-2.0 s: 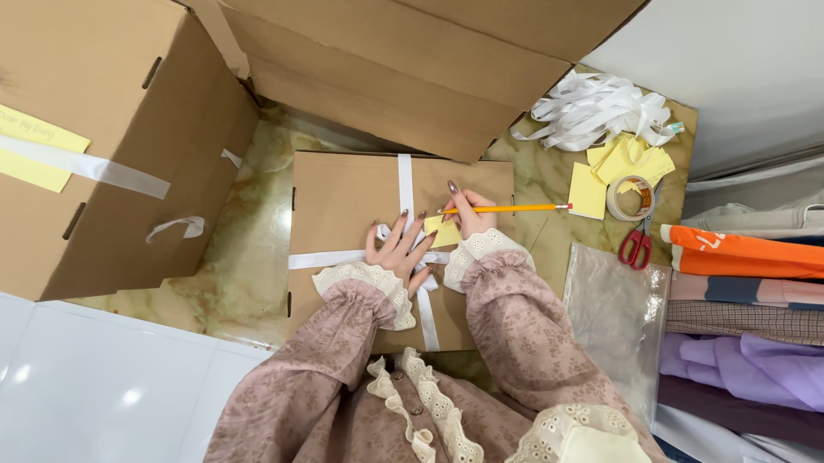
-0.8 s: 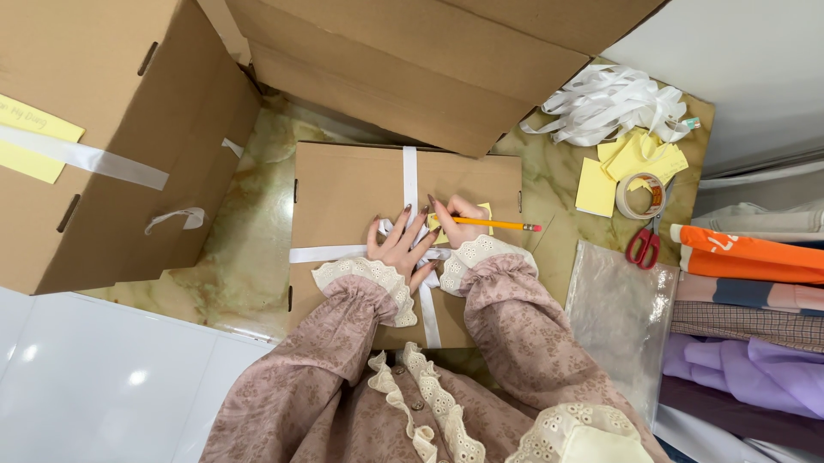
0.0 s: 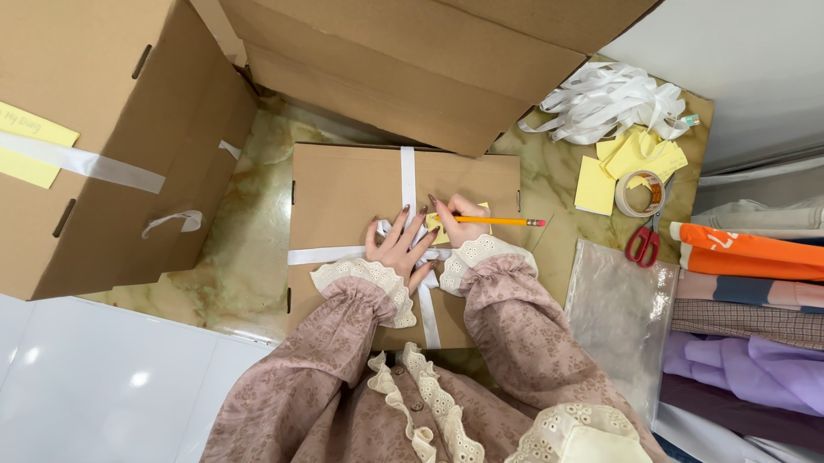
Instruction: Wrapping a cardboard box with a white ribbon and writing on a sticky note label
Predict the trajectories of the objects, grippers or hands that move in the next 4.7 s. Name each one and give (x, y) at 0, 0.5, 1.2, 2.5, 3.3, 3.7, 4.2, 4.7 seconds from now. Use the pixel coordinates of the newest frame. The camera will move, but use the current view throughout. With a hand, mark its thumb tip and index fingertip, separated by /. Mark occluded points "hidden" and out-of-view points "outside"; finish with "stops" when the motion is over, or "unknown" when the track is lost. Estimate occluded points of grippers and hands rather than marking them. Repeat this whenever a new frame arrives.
yellow pencil with pink eraser: (492, 220) (492, 219) (494, 222) (498, 220) (507, 215) (516, 213) (509, 221) (505, 220)
right hand: (438, 203)/(445, 220) (438, 202)/(446, 222) (440, 202)/(449, 222) (446, 199)/(452, 220) (455, 194)/(457, 217) (459, 188)/(457, 194) (454, 193)/(453, 209) (449, 199)/(455, 216)

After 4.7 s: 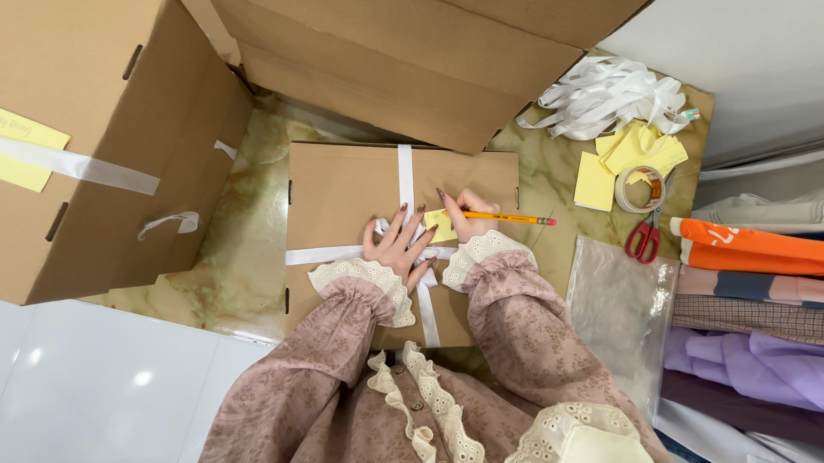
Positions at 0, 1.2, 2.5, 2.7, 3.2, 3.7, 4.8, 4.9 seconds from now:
yellow pencil with pink eraser: (502, 217) (503, 215) (505, 215) (504, 214) (506, 211) (521, 208) (523, 209) (526, 202)
right hand: (446, 197)/(452, 214) (449, 195)/(457, 217) (451, 193)/(458, 217) (453, 193)/(459, 217) (457, 194)/(461, 217) (466, 187)/(467, 207) (463, 183)/(459, 197) (463, 183)/(460, 199)

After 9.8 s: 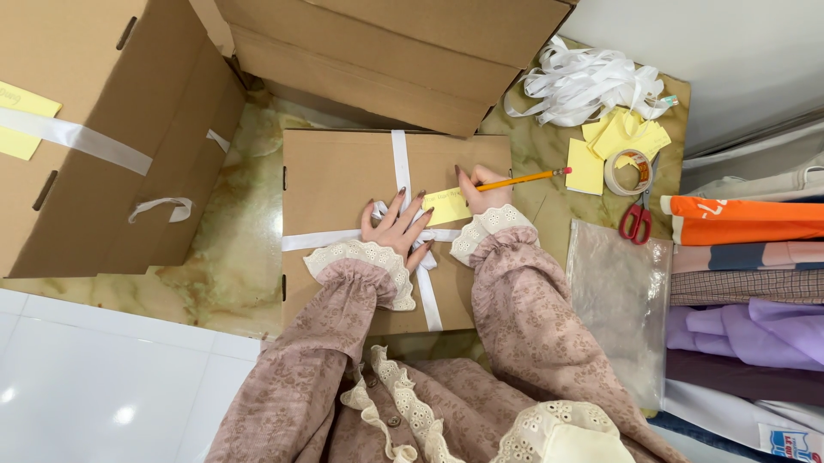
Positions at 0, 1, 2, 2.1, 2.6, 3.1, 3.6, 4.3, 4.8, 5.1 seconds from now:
yellow pencil with pink eraser: (516, 180) (517, 179) (521, 181) (520, 181) (520, 182) (535, 177) stops
right hand: (457, 173)/(468, 192) (460, 172)/(470, 192) (464, 169)/(472, 190) (464, 168)/(472, 189) (466, 168)/(474, 190) (474, 166)/(480, 186) (467, 170)/(477, 186) (472, 169)/(479, 187) stops

